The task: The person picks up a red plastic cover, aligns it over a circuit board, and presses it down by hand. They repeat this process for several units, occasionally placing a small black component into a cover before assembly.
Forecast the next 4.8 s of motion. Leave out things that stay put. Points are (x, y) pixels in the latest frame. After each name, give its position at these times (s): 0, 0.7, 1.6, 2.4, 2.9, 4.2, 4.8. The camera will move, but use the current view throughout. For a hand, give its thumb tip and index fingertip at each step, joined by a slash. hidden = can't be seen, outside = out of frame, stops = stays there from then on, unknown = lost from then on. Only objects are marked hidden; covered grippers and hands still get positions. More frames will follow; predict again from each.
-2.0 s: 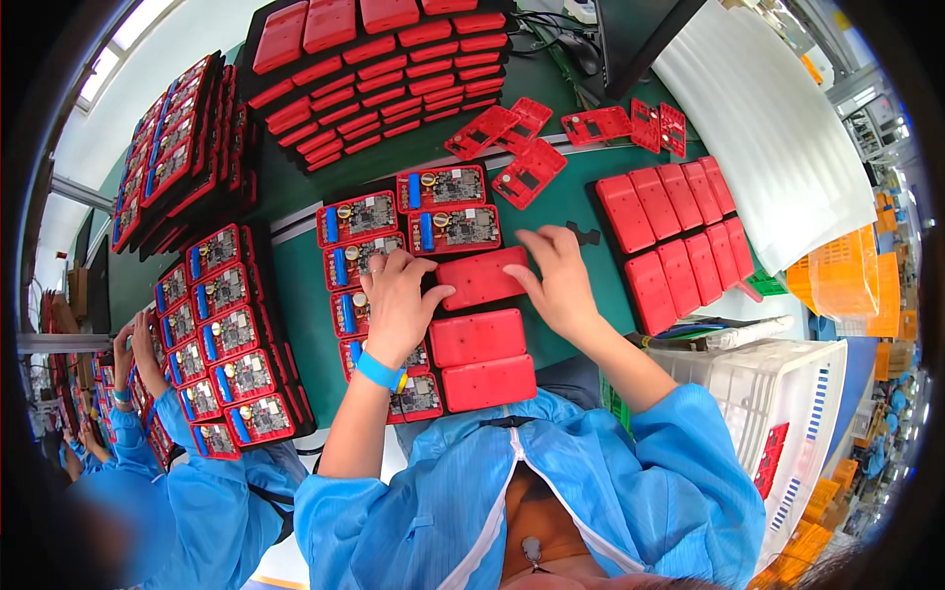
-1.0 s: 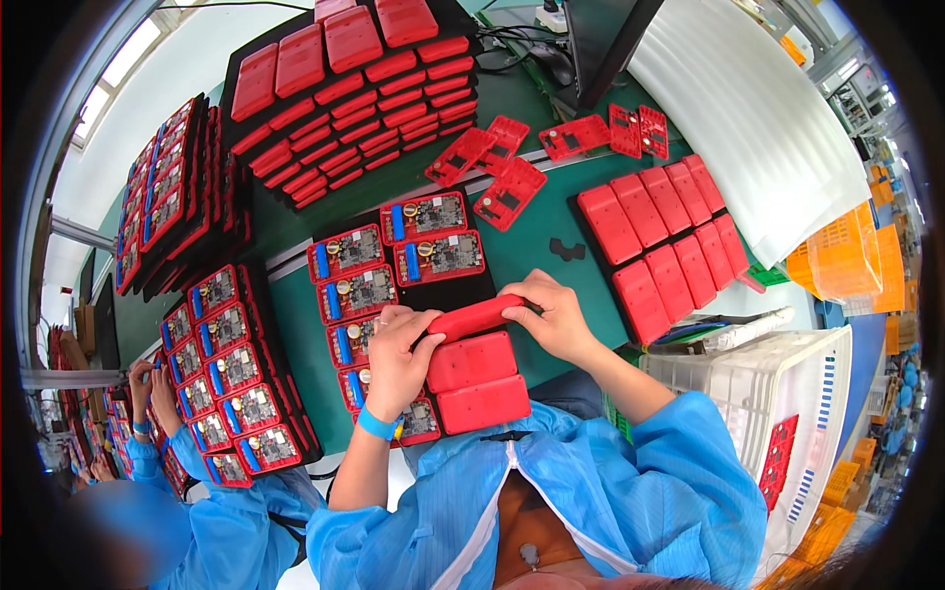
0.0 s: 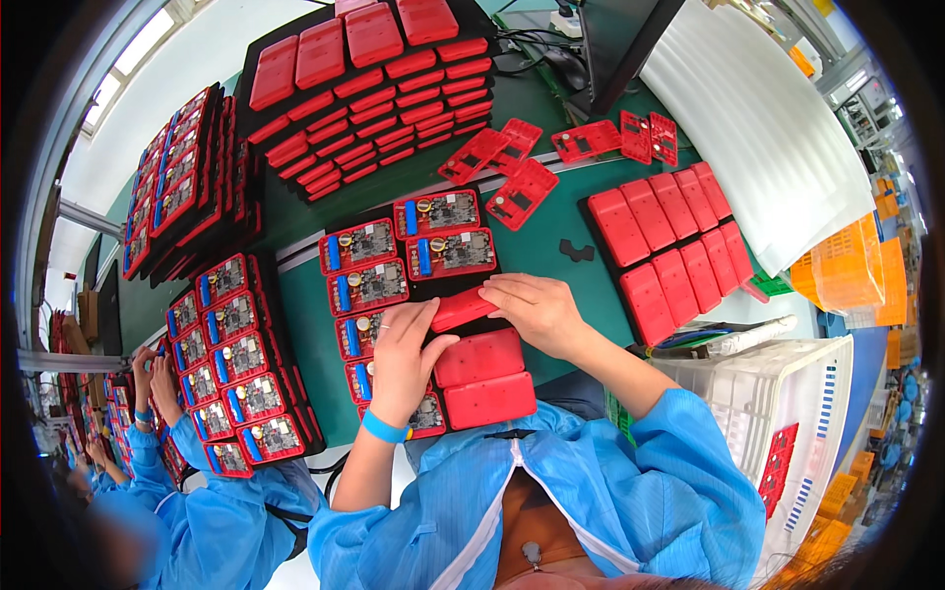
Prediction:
left hand: (448, 332)/(438, 298) (438, 325)/(430, 298) (480, 316)/(478, 300) (484, 319)/(480, 302) (482, 318)/(471, 295) (481, 330)/(472, 313) (466, 332)/(478, 304)
right hand: (493, 316)/(488, 293) (498, 308)/(496, 282) (579, 379)/(577, 346) (509, 319)/(504, 297) (502, 315)/(497, 299) (559, 303)/(557, 281) (504, 190)/(555, 172)

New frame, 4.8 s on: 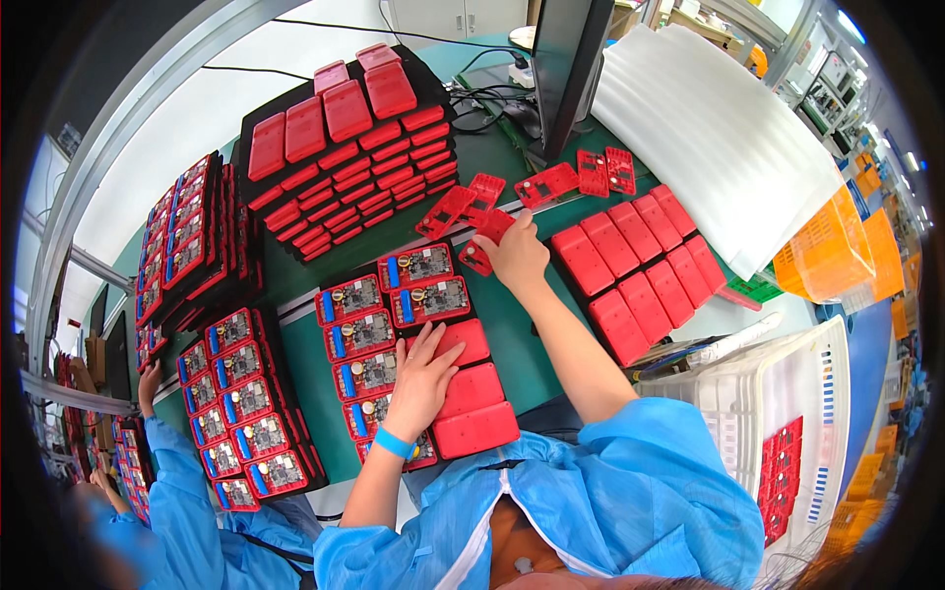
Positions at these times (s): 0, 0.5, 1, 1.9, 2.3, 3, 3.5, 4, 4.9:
red plastic cover: (487, 242) (535, 242) (537, 267) (508, 283) (514, 272) (445, 236) (442, 231) (424, 305) (430, 304)
left hand: (453, 372)/(462, 346) (371, 374)/(369, 347) (405, 335)/(393, 294) (409, 342)/(396, 299) (401, 335)/(393, 300) (384, 281)/(381, 269) (378, 281)/(375, 267) (375, 315)/(374, 300) (406, 327)/(406, 306)
right hand: (479, 241)/(524, 219) (524, 241)/(524, 231) (535, 260)/(525, 258) (536, 247)/(494, 270) (535, 251)/(502, 263) (453, 260)/(454, 233) (438, 257)/(449, 221) (427, 337)/(409, 302) (463, 322)/(448, 300)

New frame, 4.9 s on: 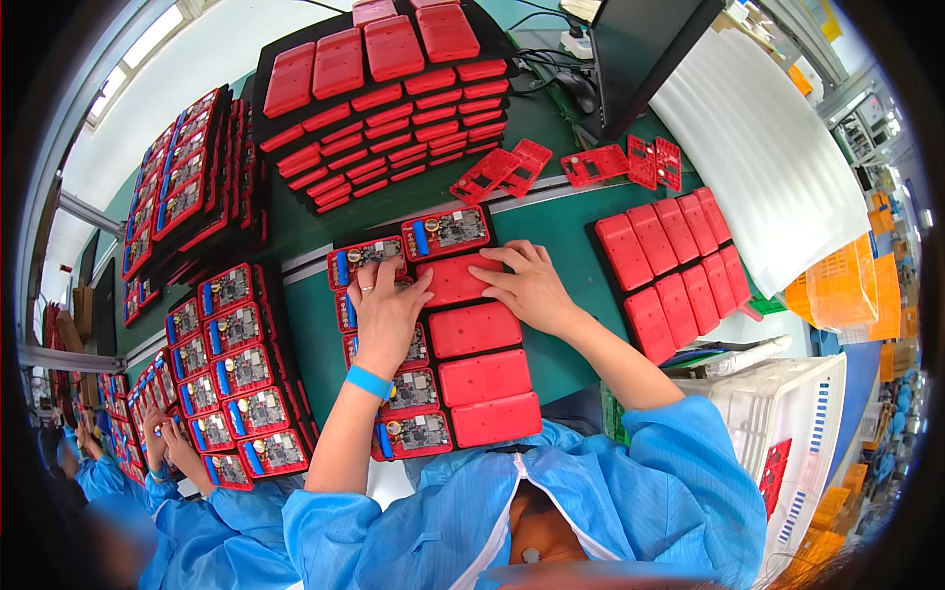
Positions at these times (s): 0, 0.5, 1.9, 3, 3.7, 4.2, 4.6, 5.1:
red plastic cover: (459, 277) (460, 276) (460, 281) (459, 300) (456, 302) (474, 289) (470, 275) (474, 285)
red housing with circuit board: hidden hidden hidden hidden (452, 295) (472, 282) (468, 270) (472, 279)
left hand: (424, 297)/(427, 274) (424, 292)/(414, 263) (420, 291)/(417, 275) (441, 314)/(437, 292) (418, 324)/(411, 297) (469, 302)/(465, 275) (467, 286)/(464, 266) (469, 295)/(467, 274)
right hand: (488, 298)/(474, 273) (483, 286)/(495, 243) (490, 293)/(483, 254) (472, 312)/(463, 282) (492, 307)/(487, 278) (492, 299)/(493, 266) (563, 356)/(574, 317) (573, 350)/(575, 344)

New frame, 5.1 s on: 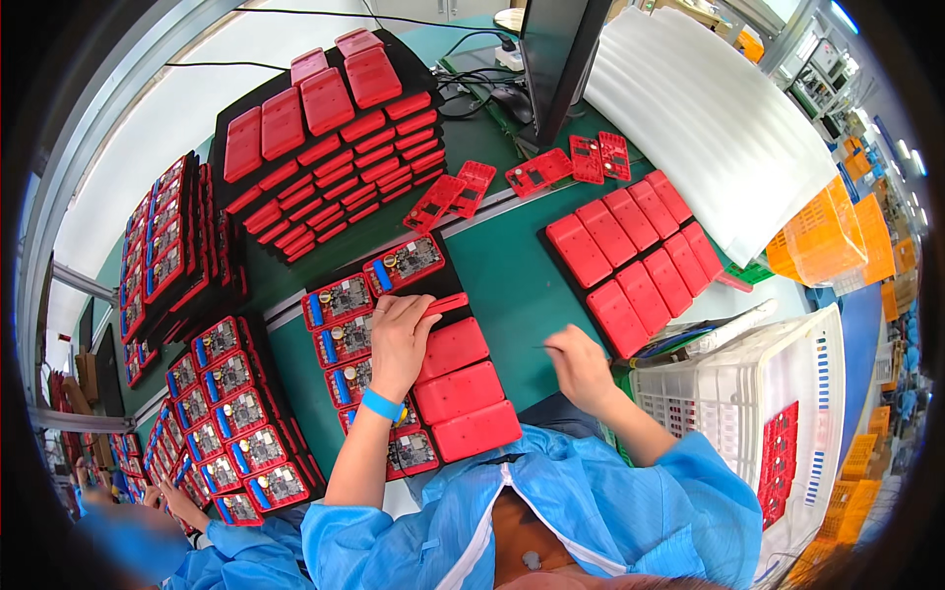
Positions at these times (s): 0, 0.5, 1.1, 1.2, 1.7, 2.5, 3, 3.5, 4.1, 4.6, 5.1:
red plastic cover: (433, 204) (433, 204) (433, 204) (433, 204) (433, 204) (433, 204) (437, 203) (494, 206) (513, 228) (493, 235) (491, 240)
left hand: (435, 317)/(430, 298) (438, 317)/(432, 299) (437, 315)/(431, 299) (436, 315)/(427, 299) (430, 312)/(422, 297) (426, 335)/(441, 307) (431, 329)/(445, 301) (399, 311)/(393, 284) (387, 291)/(383, 275) stops
right hand: (544, 355)/(543, 348) (467, 308)/(462, 299) (465, 307)/(456, 294) (455, 308)/(441, 294) (459, 310)/(441, 293) (512, 298)/(503, 279) (436, 202)/(443, 218) (505, 204)/(496, 205) (529, 228)/(516, 216) (511, 233)/(496, 222) (507, 239)/(491, 227)

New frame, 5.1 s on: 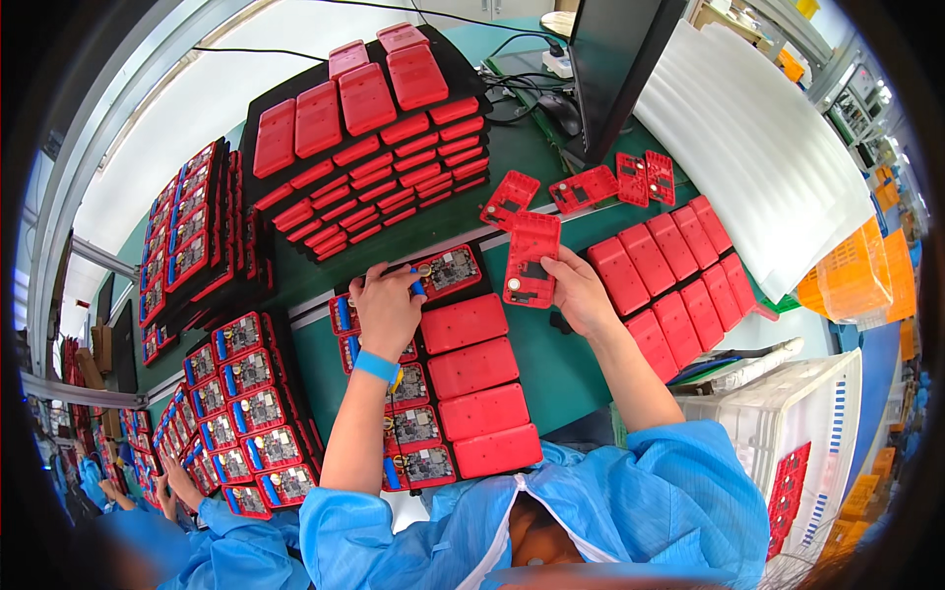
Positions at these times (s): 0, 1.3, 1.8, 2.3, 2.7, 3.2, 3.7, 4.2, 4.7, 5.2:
red plastic cover: (530, 260) (521, 269) (509, 250) (457, 224) (429, 273) (432, 278) (432, 279) (432, 278) (432, 265) (447, 245)
left hand: (420, 298)/(418, 278) (417, 296)/(415, 256) (421, 300)/(411, 263) (392, 303)/(385, 268) (371, 310)/(365, 283) (394, 302)/(388, 275) (414, 294)/(412, 266) (418, 293)/(412, 263) (376, 264)/(381, 247) (391, 303)/(414, 280)
right hand: (545, 257)/(530, 242) (533, 265)/(517, 256) (520, 253)/(504, 237) (469, 234)/(452, 207) (438, 293)/(417, 269) (446, 300)/(424, 281) (452, 295)/(428, 278) (455, 290)/(432, 261) (454, 285)/(432, 252) (461, 264)/(451, 229)

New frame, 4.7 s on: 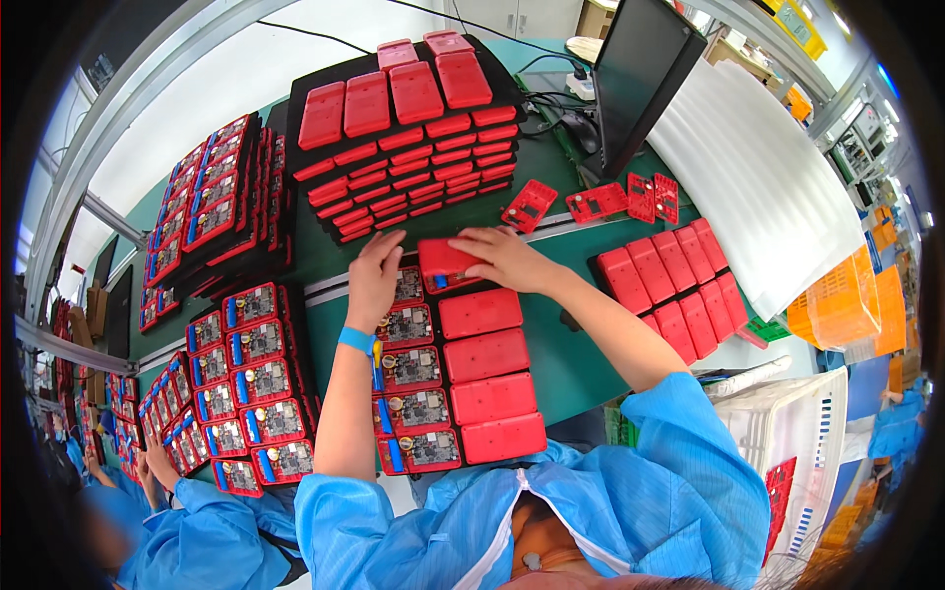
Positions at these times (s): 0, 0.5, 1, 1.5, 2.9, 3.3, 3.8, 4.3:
red plastic cover: (455, 255) (473, 237) (465, 239) (460, 249) (452, 264) stops
left hand: (399, 249)/(405, 234) (408, 289)/(432, 270) (399, 276)/(417, 255) (394, 270)/(408, 251) (396, 271)/(405, 252) (424, 277)/(423, 256) (431, 283)/(424, 257) (434, 283)/(427, 256)
right hand: (470, 278)/(453, 245) (482, 257)/(474, 225) (476, 257)/(465, 225) (472, 267)/(457, 238) (468, 282)/(447, 264) (472, 288)/(451, 272) (475, 286)/(451, 269) (476, 284)/(454, 263)

